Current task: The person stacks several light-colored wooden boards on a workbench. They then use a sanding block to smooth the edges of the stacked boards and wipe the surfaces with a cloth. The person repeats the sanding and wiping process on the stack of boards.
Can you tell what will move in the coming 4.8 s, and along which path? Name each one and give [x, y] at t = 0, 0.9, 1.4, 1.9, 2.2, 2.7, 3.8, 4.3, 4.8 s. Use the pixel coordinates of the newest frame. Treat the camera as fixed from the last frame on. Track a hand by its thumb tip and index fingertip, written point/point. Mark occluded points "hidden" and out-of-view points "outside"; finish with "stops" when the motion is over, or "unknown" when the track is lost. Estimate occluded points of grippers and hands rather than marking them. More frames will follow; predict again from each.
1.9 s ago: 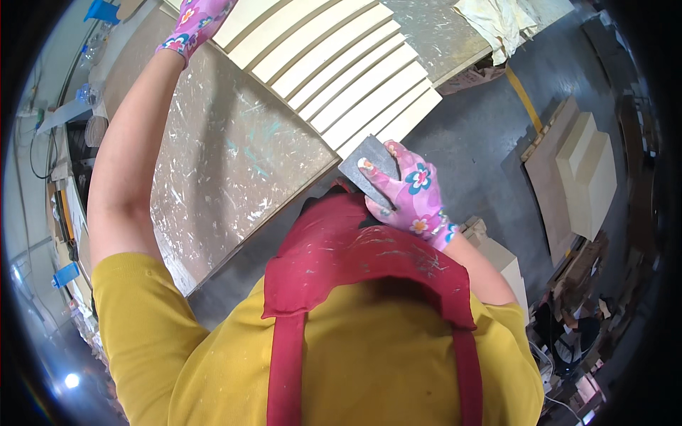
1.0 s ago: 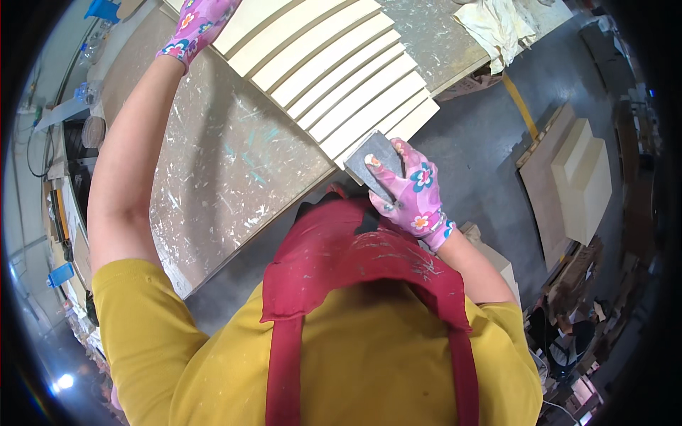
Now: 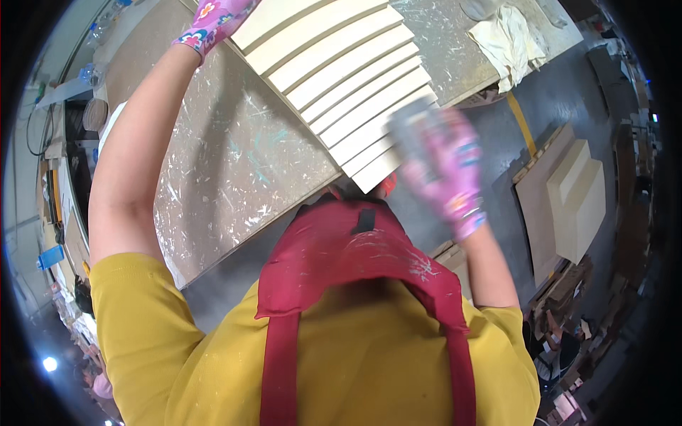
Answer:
gray sanding block: [413, 130] [459, 95] [403, 112] [409, 96] [404, 97] [455, 77] [431, 56] [315, 93] [456, 41]
right hand: [409, 160]/[413, 118] [446, 113]/[466, 79] [396, 143]/[403, 100] [402, 125]/[411, 85] [398, 127]/[404, 84] [437, 99]/[453, 67] [419, 77]/[432, 39] [334, 126]/[324, 72] [447, 58]/[461, 30]

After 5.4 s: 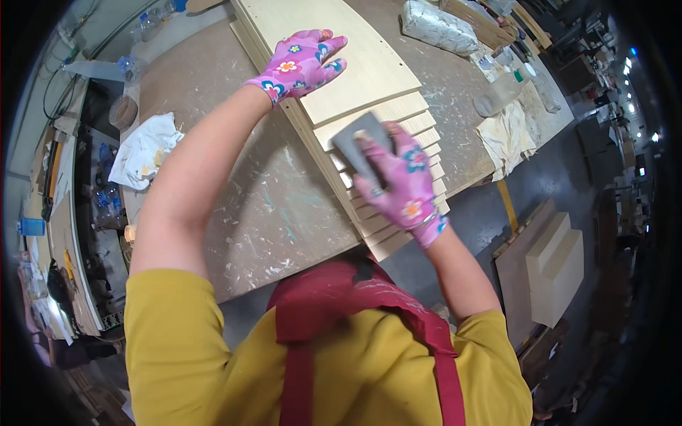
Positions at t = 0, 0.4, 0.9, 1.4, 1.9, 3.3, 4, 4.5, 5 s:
gray sanding block: [362, 145] [360, 104] [460, 124] [423, 142] [425, 144] [466, 168] [437, 97] stops
cream wiping cloth: [507, 136] [507, 136] [507, 136] [507, 136] [507, 136] [507, 136] [501, 140] [514, 161] [447, 112]
left hand: [342, 63]/[340, 39] [338, 60]/[340, 37] [340, 63]/[342, 39] [338, 60]/[341, 37] [337, 61]/[340, 37] [337, 59]/[341, 36] [327, 63]/[336, 39] [329, 62]/[335, 39] [344, 63]/[345, 37]
right hand: [363, 178]/[365, 132] [359, 132]/[365, 89] [449, 137]/[465, 114] [413, 168]/[426, 132] [416, 169]/[426, 133] [457, 178]/[473, 158] [518, 130]/[540, 129] [532, 155]/[538, 141] [464, 104]/[465, 93]

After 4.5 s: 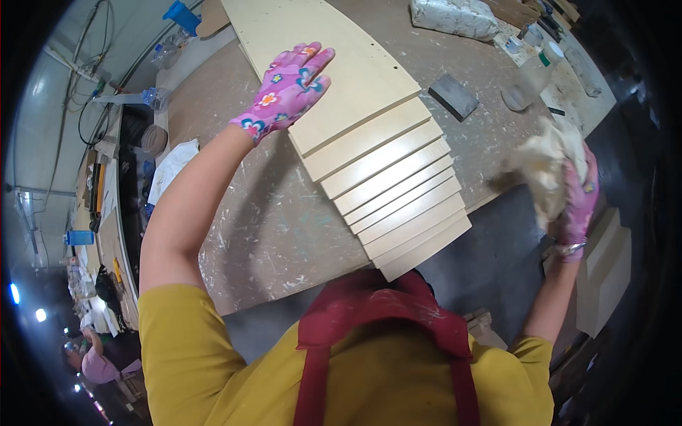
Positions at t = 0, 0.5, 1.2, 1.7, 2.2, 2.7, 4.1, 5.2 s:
cream wiping cloth: [548, 165] [457, 115] [336, 170] [442, 133] [374, 197] [370, 269] [507, 147] [507, 147]
left hand: [323, 79]/[327, 51] [339, 76]/[338, 47] [333, 76]/[333, 48] [323, 74]/[328, 47] [326, 75]/[329, 47] unknown
right hand: [567, 159]/[574, 139] [481, 103]/[483, 89] [359, 184]/[368, 157] [433, 161]/[431, 152] [367, 222]/[369, 206] [377, 252]/[364, 238] [443, 169]/[440, 133] [426, 170]/[432, 141]

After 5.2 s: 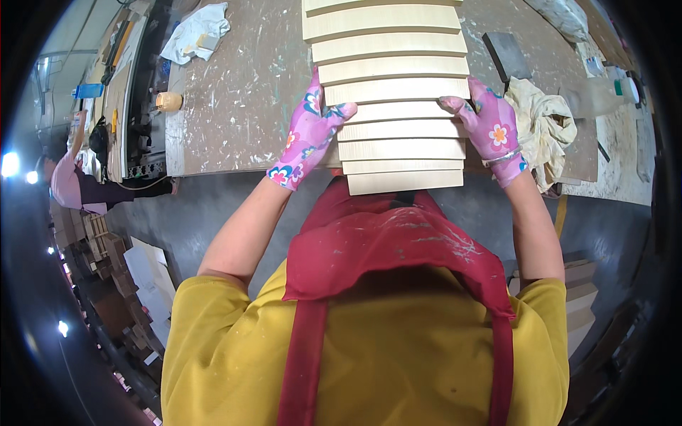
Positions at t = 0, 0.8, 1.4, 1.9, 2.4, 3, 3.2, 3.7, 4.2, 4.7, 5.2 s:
cream wiping cloth: [541, 128] [541, 128] [532, 123] [526, 21] outside stops
small yellowish sponge applicator: [207, 43] [207, 43] [207, 43] [207, 43] [207, 43] [236, 27] [222, 22] [188, 69] [168, 86] [174, 85] [175, 96]
small paste-coated spatula: hidden hidden hidden hidden [161, 100] [159, 103] [160, 103] [155, 100] [153, 94] [153, 99] [147, 107]
left hand: [358, 107]/[327, 67] [364, 163]/[338, 105] [325, 165]/[318, 130] [289, 156]/[294, 138] [137, 126]/[140, 123] [165, 105]/[165, 102] [164, 108]/[165, 108] [152, 98]/[155, 94] [148, 84]/[152, 87] [149, 97]/[153, 95] [145, 106]/[146, 99]
right hand: [443, 102]/[464, 80] [446, 159]/[466, 119] [538, 141]/[543, 119] [553, 44]/[561, 23] [221, 75]/[217, 44] [239, 36]/[242, 21] [219, 32]/[229, 18] [187, 79]/[187, 63] [172, 87]/[160, 88] [173, 88]/[169, 81] [163, 97]/[175, 91]

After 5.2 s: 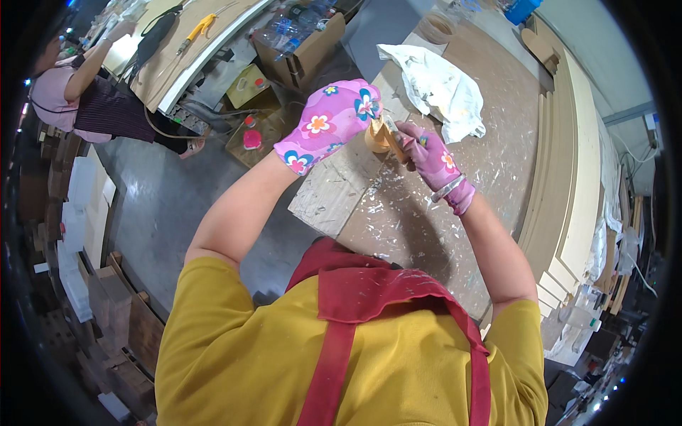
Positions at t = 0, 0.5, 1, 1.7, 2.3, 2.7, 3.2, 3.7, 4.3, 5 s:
small yellowish sponge applicator: [393, 138] [397, 134] [398, 139] [406, 133] [417, 136] [437, 160] [459, 241] [494, 364] [483, 342] [492, 333]
small paste-coated spatula: [377, 124] [382, 121] [383, 123] [373, 124] [374, 130] [376, 131] [398, 142] hidden hidden hidden
left hand: [366, 113]/[373, 106] [367, 111]/[376, 107] [374, 115]/[378, 110] [368, 115]/[368, 107] [366, 113]/[366, 111] [369, 116]/[368, 111] [419, 93]/[415, 88] [583, 245]/[589, 234] [579, 241]/[585, 228] [578, 243]/[583, 231]
right hand: [397, 135]/[392, 130] [400, 130]/[397, 128] [403, 131]/[397, 131] [418, 155]/[414, 130] [429, 137]/[422, 125] [444, 166]/[437, 149] [474, 253]/[458, 225] [488, 361]/[500, 361] [470, 346]/[488, 343] [480, 342]/[497, 333]

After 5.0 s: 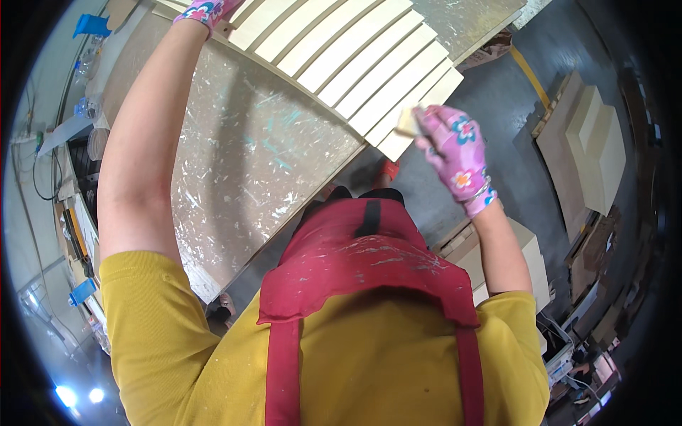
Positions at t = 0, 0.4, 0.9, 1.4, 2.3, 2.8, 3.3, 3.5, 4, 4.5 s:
small yellowish sponge applicator: [409, 120] [446, 76] [432, 80] [381, 131] [436, 37] [393, 67] [318, 144] [346, 79] [345, 73] [302, 72]
right hand: [422, 141]/[416, 108] [458, 93]/[455, 67] [434, 98]/[438, 68] [386, 153]/[388, 121] [446, 54]/[442, 29] [403, 83]/[405, 50] [344, 152]/[331, 118] [363, 101]/[357, 61] [368, 86]/[349, 52] [328, 93]/[305, 57]

